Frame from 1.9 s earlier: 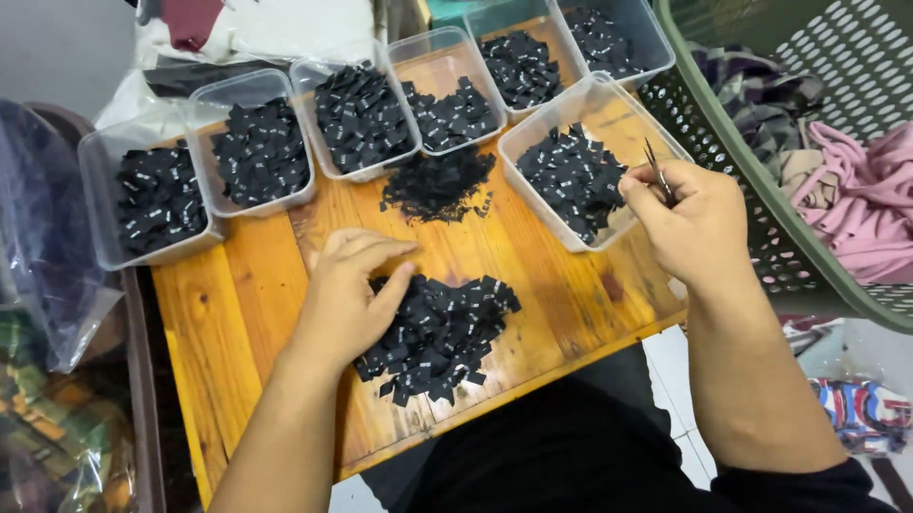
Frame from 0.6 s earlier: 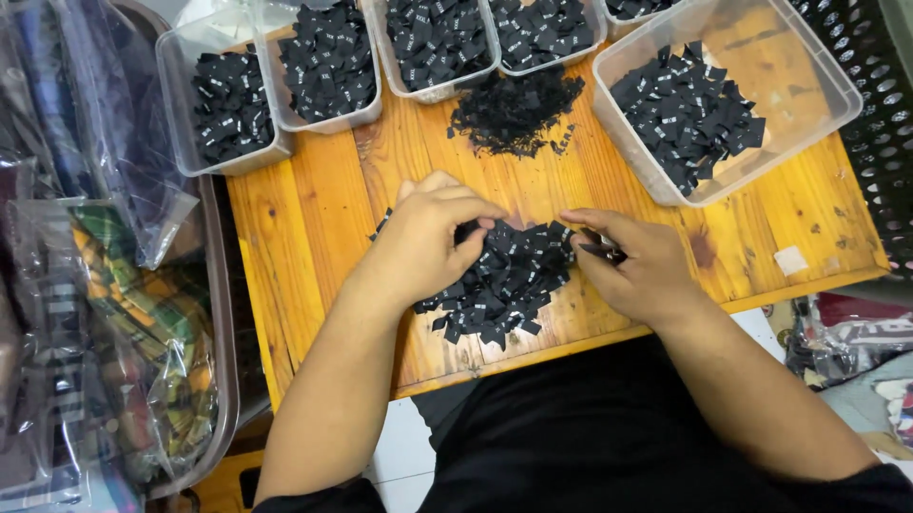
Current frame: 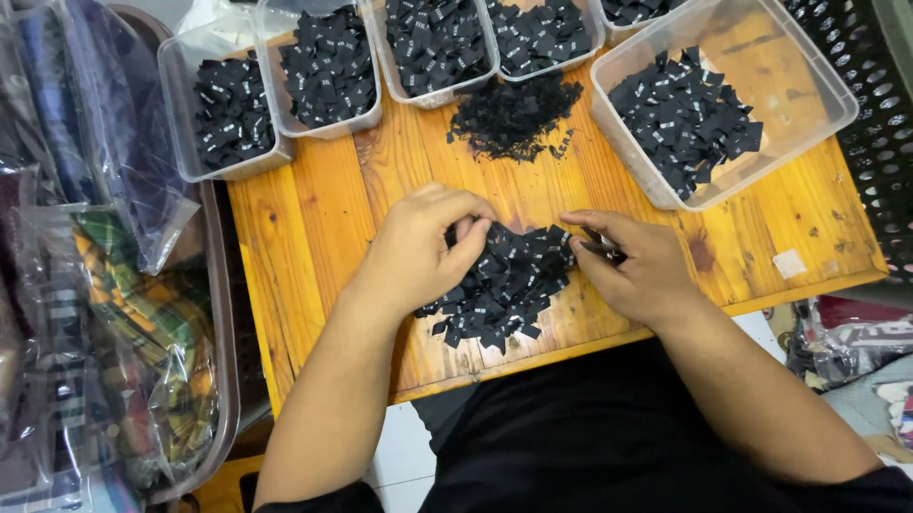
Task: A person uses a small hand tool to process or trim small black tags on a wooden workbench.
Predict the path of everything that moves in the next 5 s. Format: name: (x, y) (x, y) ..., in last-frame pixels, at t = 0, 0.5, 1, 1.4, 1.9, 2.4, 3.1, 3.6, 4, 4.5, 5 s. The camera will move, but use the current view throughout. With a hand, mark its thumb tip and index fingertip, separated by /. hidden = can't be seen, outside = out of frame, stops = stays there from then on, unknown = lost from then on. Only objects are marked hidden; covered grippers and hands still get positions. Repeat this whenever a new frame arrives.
black metal thread snips: (599, 247) (600, 249) (607, 239) (609, 202) (594, 214) (611, 232) (623, 207) (619, 205) (596, 204) (589, 214) (587, 215)
small black fabric tag: hidden (511, 217) (540, 231) (567, 181) (575, 201) (572, 205) (586, 225) (582, 214) (564, 194) (574, 200) (577, 202)
left hand: (490, 226)/(497, 226) (509, 228)/(508, 221) (539, 235)/(544, 225) (553, 191)/(555, 159) (566, 210)/(562, 177) (558, 213)/(558, 180) (568, 230)/(576, 196) (576, 222)/(580, 204) (554, 199)/(560, 187) (561, 206)/(566, 193) (563, 206)/(570, 198)
right hand: (577, 241)/(566, 222) (576, 243)/(568, 225) (577, 242)/(573, 223) (621, 221)/(610, 199) (610, 224)/(595, 211) (616, 218)/(600, 215) (599, 221)/(596, 217) (590, 217)/(589, 213) (610, 216)/(596, 202) (608, 219)/(591, 209) (597, 219)/(584, 208)

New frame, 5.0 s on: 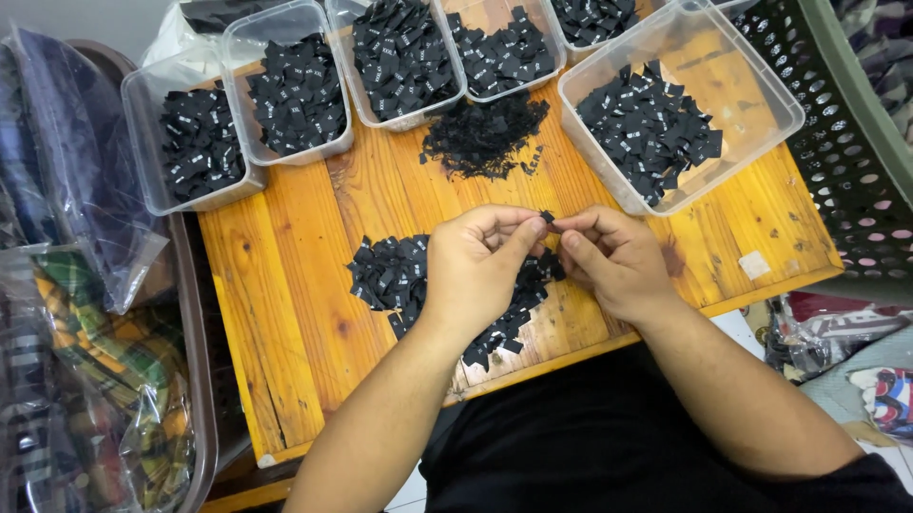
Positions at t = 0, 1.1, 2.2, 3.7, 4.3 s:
black metal thread snips: (558, 228) (542, 210) (593, 201) (552, 226) (554, 225)
right hand: (568, 231)/(555, 221) (557, 215)/(547, 217) (567, 216)/(560, 205) (563, 239)/(556, 223) (563, 238)/(558, 226)

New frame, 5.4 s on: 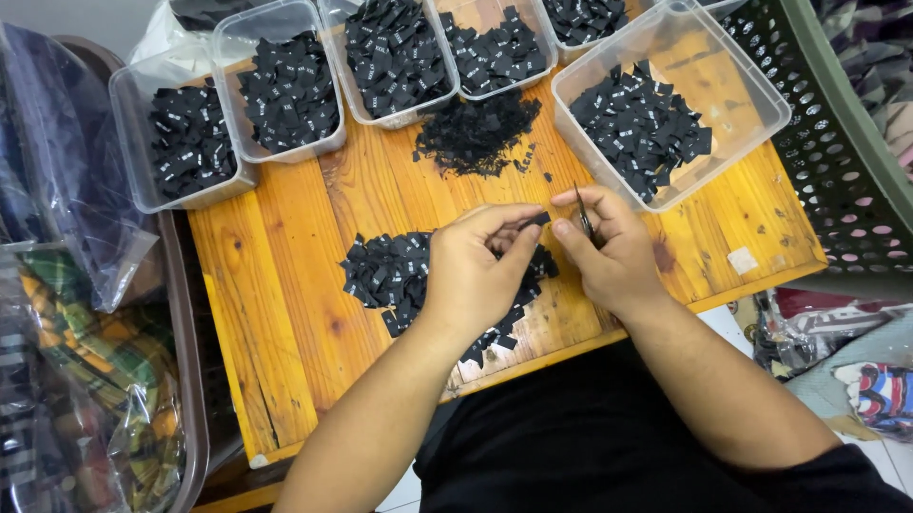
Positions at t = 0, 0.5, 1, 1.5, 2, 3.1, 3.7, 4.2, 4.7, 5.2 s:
black metal thread snips: (585, 218) (565, 231) (594, 215) (560, 213) (551, 220) (554, 228) (551, 228) (575, 209) (592, 235) (711, 160)
left hand: (534, 231)/(536, 208) (529, 224)/(525, 188) (544, 229)/(530, 198) (521, 218)/(517, 206) (525, 216)/(528, 205) (534, 221)/(536, 210) (531, 224)/(534, 215) (522, 219)/(528, 207) (535, 236)/(539, 202) (572, 272)/(568, 238)
right hand: (564, 222)/(563, 198) (544, 238)/(543, 226) (559, 222)/(557, 219) (572, 224)/(553, 212) (557, 234)/(553, 208) (557, 236)/(559, 220) (554, 237)/(558, 222) (576, 223)/(576, 203) (558, 233)/(560, 229) (682, 146)/(722, 106)

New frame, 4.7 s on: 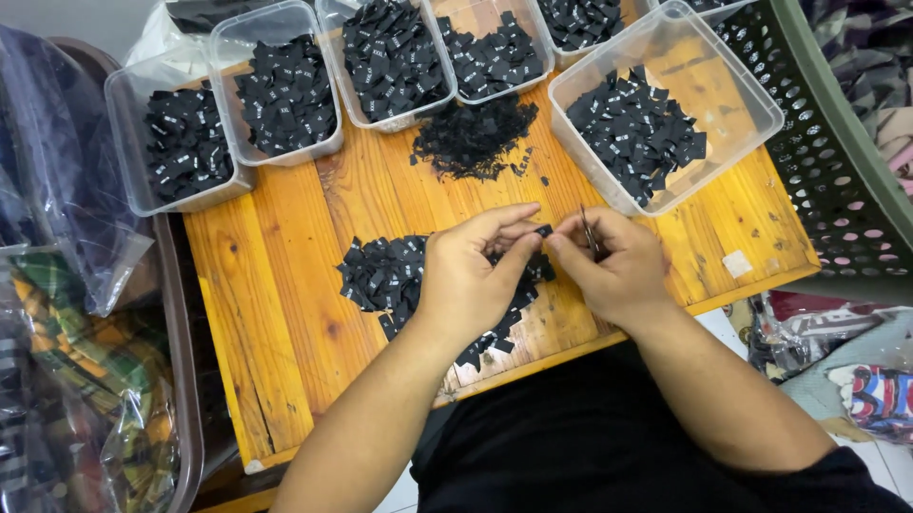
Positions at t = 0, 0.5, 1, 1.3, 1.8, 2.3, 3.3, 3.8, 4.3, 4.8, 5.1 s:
black metal thread snips: (589, 237) (706, 163) (610, 261) (549, 224) (422, 152) (437, 146) (387, 106) (525, 126) (528, 156) (506, 129) (506, 143)
left hand: (532, 237)/(536, 204) (569, 273)/(565, 239) (537, 224)/(556, 201) (520, 258)/(525, 186) (453, 180)/(440, 163) (450, 183)/(446, 171) (413, 164)/(404, 136) (387, 250)/(412, 247) (399, 264)/(417, 265) (396, 266)/(407, 268) (413, 226)/(417, 214)
right hand: (555, 234)/(557, 231) (678, 149)/(717, 109) (599, 243)/(554, 221) (542, 207)/(524, 154) (549, 165)/(529, 226) (386, 350)/(381, 310) (448, 160)/(449, 117) (494, 133)/(482, 101) (490, 138)/(462, 115) (497, 135)/(485, 102) (526, 130)/(487, 115)

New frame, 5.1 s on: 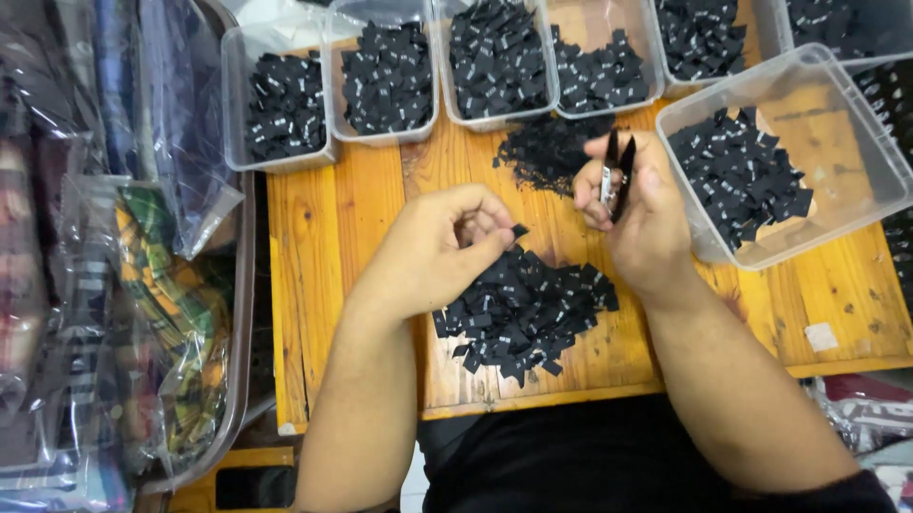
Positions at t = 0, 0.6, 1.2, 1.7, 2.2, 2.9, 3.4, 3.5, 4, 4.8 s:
black metal thread snips: (615, 174) (599, 183) (600, 178) (600, 172) (559, 180) (551, 192) stops
small black fabric tag: (519, 231) (528, 191) (538, 201) (547, 191) (532, 184) stops
left hand: (503, 241)/(509, 230) (518, 200)/(525, 186) (520, 199)/(541, 184) (538, 207)/(539, 186) (521, 190)/(526, 182) (522, 184)/(529, 181) stops
right hand: (644, 167)/(597, 142) (565, 195)/(566, 170) (562, 195)/(562, 191) (559, 191)/(557, 194) (577, 184)/(560, 174) (564, 200)/(557, 186) (563, 202)/(560, 187) (563, 204)/(560, 189) (566, 206)/(564, 191) (558, 200)/(556, 193)

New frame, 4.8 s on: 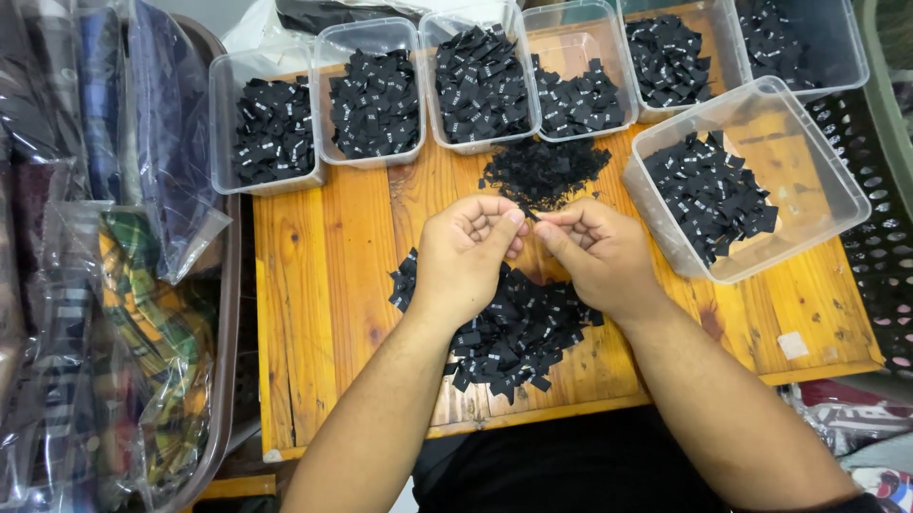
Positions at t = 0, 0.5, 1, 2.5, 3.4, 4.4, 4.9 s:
black metal thread snips: (532, 215) (558, 197) (594, 204) (570, 180) (563, 189) (534, 221) (534, 218)
small black fabric tag: (524, 211) (529, 215) (539, 220) (504, 200) hidden hidden hidden
small black fabric tag: hidden hidden hidden hidden hidden (450, 254) (490, 217)
left hand: (516, 212)/(522, 212) (509, 214)/(530, 204) (507, 228)/(535, 210) (490, 204)/(493, 190) (304, 168)/(275, 142) (442, 247)/(453, 222) (472, 205)/(471, 180)
right hand: (544, 226)/(542, 219) (568, 202)/(560, 188) (554, 212)/(557, 205) (527, 194)/(529, 195) (527, 188)/(524, 169) (494, 236)/(491, 218) (494, 233)/(497, 224)

